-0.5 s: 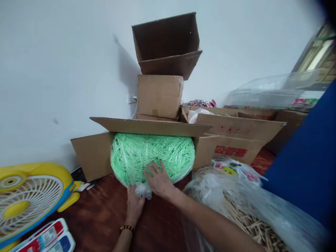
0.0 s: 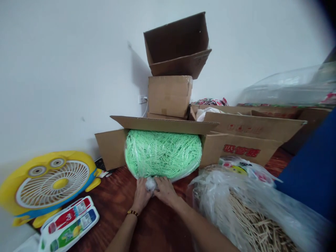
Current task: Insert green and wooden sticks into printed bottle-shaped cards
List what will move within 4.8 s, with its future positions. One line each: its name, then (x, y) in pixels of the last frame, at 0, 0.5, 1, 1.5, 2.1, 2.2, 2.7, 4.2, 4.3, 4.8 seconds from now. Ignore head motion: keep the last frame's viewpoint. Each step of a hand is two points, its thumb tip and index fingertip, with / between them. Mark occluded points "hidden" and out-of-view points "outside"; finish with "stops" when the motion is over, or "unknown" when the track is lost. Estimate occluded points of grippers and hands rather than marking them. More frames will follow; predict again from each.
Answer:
clear plastic bag of green sticks: (163, 155) (164, 158) (164, 159) (164, 161) (164, 163) (165, 162) (164, 162) (165, 167) stops
left hand: (151, 188)/(152, 181) (145, 192)/(149, 185) (141, 199)/(146, 189) (141, 197)/(147, 189) (141, 200)/(146, 191) (140, 201)/(146, 190) (151, 198)/(143, 182) (126, 215)/(129, 209) stops
right hand: (156, 191)/(155, 180) (162, 198)/(160, 197) (161, 209)/(158, 204) (170, 222)/(168, 222) (158, 215)/(157, 200) (161, 218)/(156, 210) (164, 251)/(159, 251) (176, 203)/(176, 207) (176, 202)/(177, 208) (179, 195)/(179, 206)

